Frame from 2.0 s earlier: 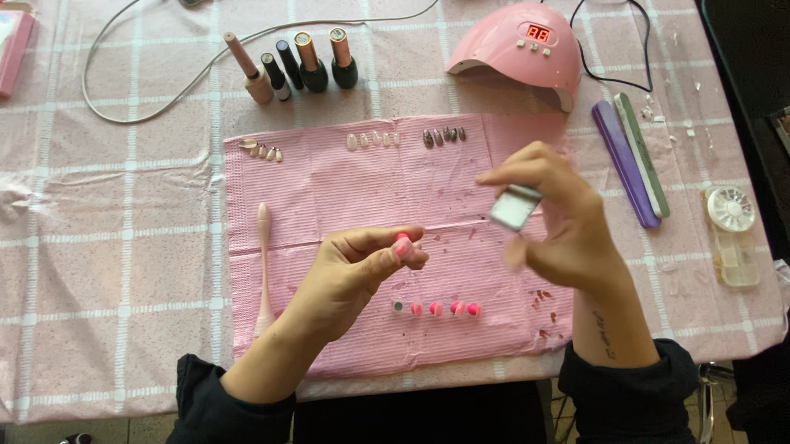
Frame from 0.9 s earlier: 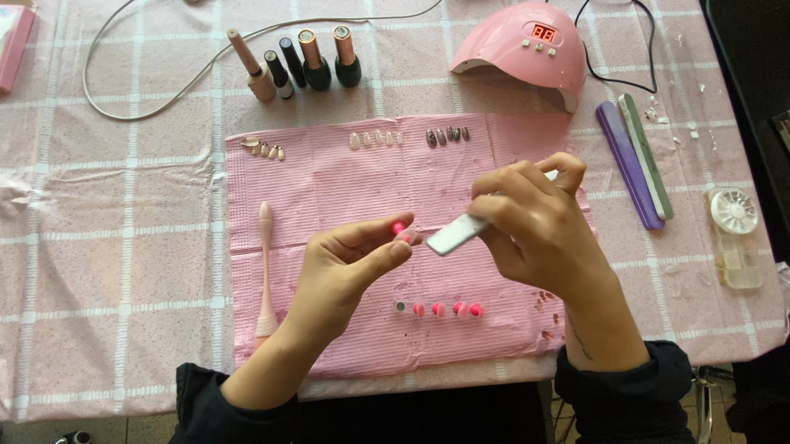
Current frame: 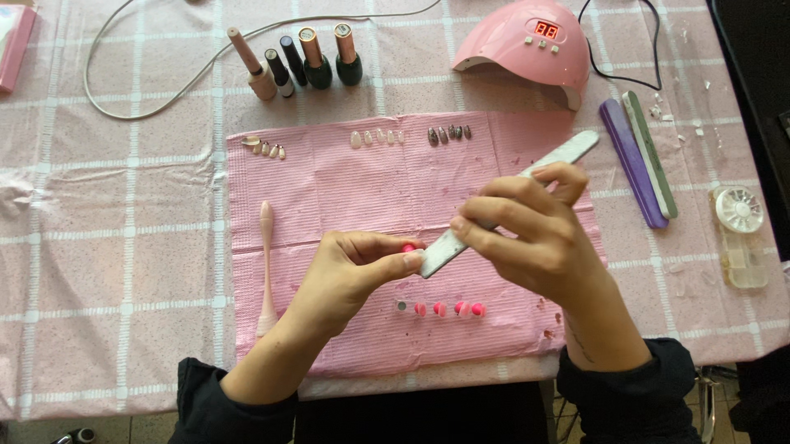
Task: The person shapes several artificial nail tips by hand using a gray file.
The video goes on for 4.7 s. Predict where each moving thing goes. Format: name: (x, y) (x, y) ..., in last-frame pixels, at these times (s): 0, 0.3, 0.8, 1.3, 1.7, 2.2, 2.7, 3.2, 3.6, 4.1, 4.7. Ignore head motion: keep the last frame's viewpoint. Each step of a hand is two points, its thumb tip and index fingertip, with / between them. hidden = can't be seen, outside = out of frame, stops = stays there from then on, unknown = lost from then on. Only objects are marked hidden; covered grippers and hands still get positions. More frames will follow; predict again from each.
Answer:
gray nail file: (510, 202) (504, 208) (485, 221) (499, 212) (510, 207) (495, 214) (489, 219) (540, 191) (520, 208) (562, 180) (510, 201)
left hand: (420, 261)/(426, 247) (419, 260)/(423, 247) (417, 262)/(424, 253) (418, 262)/(425, 253) (421, 263)/(427, 254) (417, 265)/(422, 254) (421, 266)/(427, 248) (416, 264)/(417, 244) (414, 259)/(422, 250) (424, 279)/(426, 262) (416, 282)/(415, 236)
right hand: (460, 224)/(456, 234) (456, 226)/(452, 239) (437, 238)/(442, 251) (447, 230)/(449, 243) (464, 223)/(458, 237) (447, 237)/(446, 246) (447, 234)/(443, 249) (500, 206)/(496, 208) (477, 223)/(470, 234) (521, 187)/(525, 192) (530, 207)/(477, 172)

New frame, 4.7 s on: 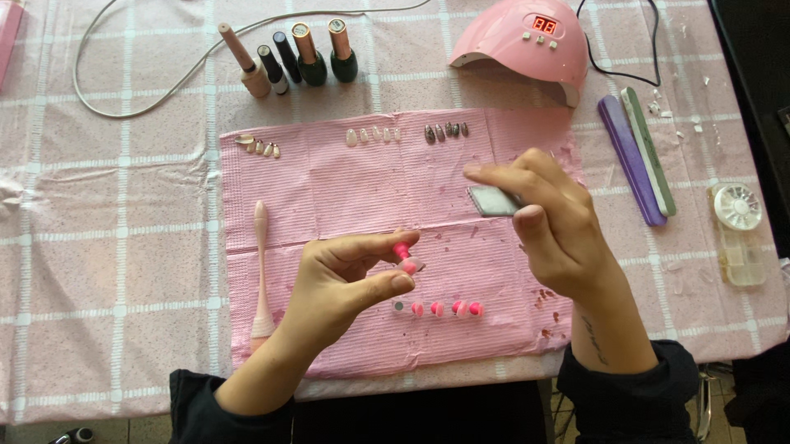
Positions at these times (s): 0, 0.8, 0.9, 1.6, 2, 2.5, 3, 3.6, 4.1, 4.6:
gray nail file: (506, 202) (496, 264) (494, 262) (477, 222) (480, 220) (461, 230) (487, 221) (466, 230) (471, 231) (478, 228)
left hand: (412, 284)/(410, 237) (424, 287)/(421, 238) (427, 288)/(421, 238) (416, 266)/(406, 229) (416, 269)/(408, 238) (418, 271)/(416, 239) (412, 262)/(410, 235) (422, 271)/(420, 241) (418, 267)/(416, 239) (422, 273)/(417, 241)
right hand: (526, 209)/(473, 172) (425, 272)/(429, 269) (431, 276)/(432, 267) (436, 237)/(439, 233) (442, 234)/(443, 230) (429, 242)/(422, 239) (450, 231)/(450, 227) (437, 242)/(427, 244) (447, 240)/(421, 239) (445, 245)/(433, 245)

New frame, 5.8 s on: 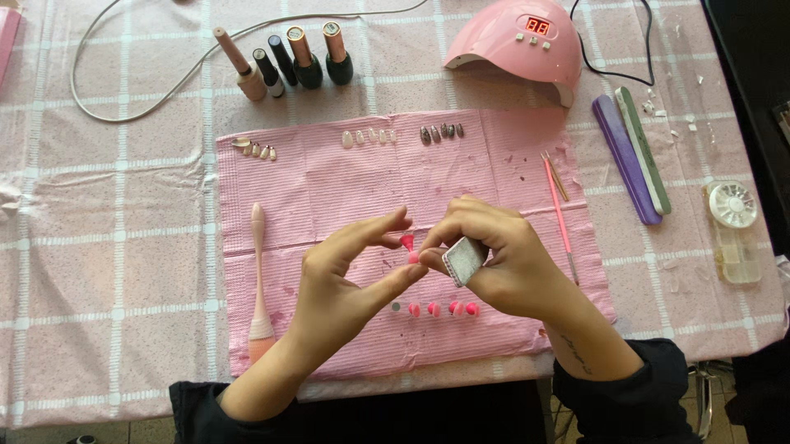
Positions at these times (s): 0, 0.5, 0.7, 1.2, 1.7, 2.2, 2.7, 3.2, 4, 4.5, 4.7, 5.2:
gray nail file: (467, 254) (489, 211) (502, 204) (501, 204) (476, 220) (491, 210) (479, 217) (501, 203) (488, 211) (480, 215) (485, 211) (475, 216)
left hand: (424, 271)/(404, 210) (409, 275)/(410, 233) (404, 273)/(402, 234) (403, 266)/(411, 247) (404, 264)/(409, 254) stops
right hand: (420, 257)/(425, 257) (465, 223)/(463, 201) (476, 214)/(468, 225) (464, 228)/(452, 243) (428, 249)/(427, 258) (460, 232)/(439, 247) (442, 242)/(427, 252) (466, 229)/(443, 239) (446, 231)/(432, 254) (453, 239)/(433, 250) stops

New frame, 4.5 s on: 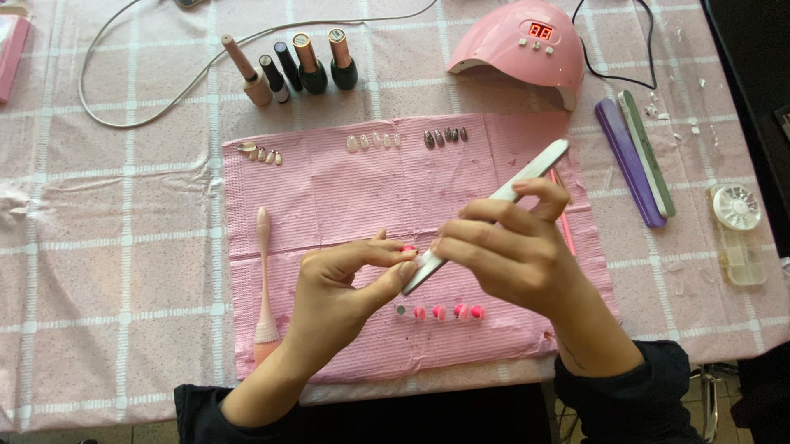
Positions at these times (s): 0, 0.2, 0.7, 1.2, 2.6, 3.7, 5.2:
gray nail file: (485, 217) (490, 213) (480, 218) (495, 206) (503, 264) (498, 270) (459, 252)
left hand: (413, 269)/(411, 259) (409, 268)/(407, 259) (411, 268)/(409, 259) (413, 270)/(412, 263) (411, 272)/(413, 238) (419, 282)/(413, 239) (412, 263)/(397, 231)
right hand: (459, 241)/(439, 252) (453, 235)/(439, 251) (455, 239)/(436, 253) (460, 231)/(445, 244) (435, 275)/(433, 250) (432, 289)/(438, 247) (429, 247)/(424, 251)

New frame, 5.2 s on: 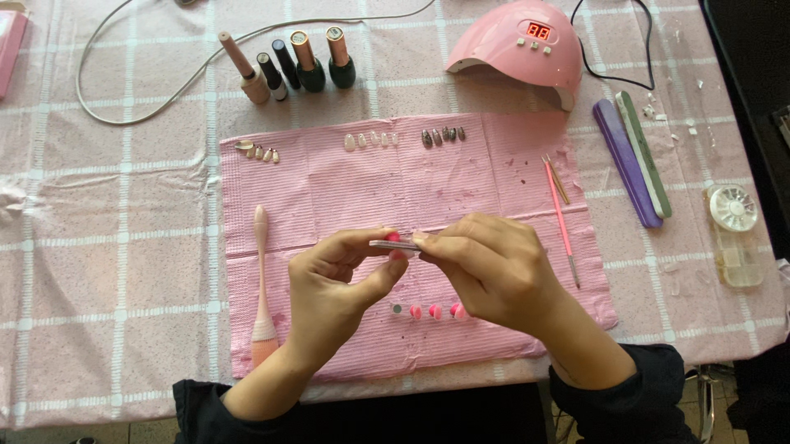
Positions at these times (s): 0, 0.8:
pink nail stand with artificial nail tip: (395, 245) (381, 238)
left hand: (408, 262)/(393, 229) (395, 254)/(378, 222)
right hand: (425, 246)/(420, 249) (442, 241)/(437, 251)

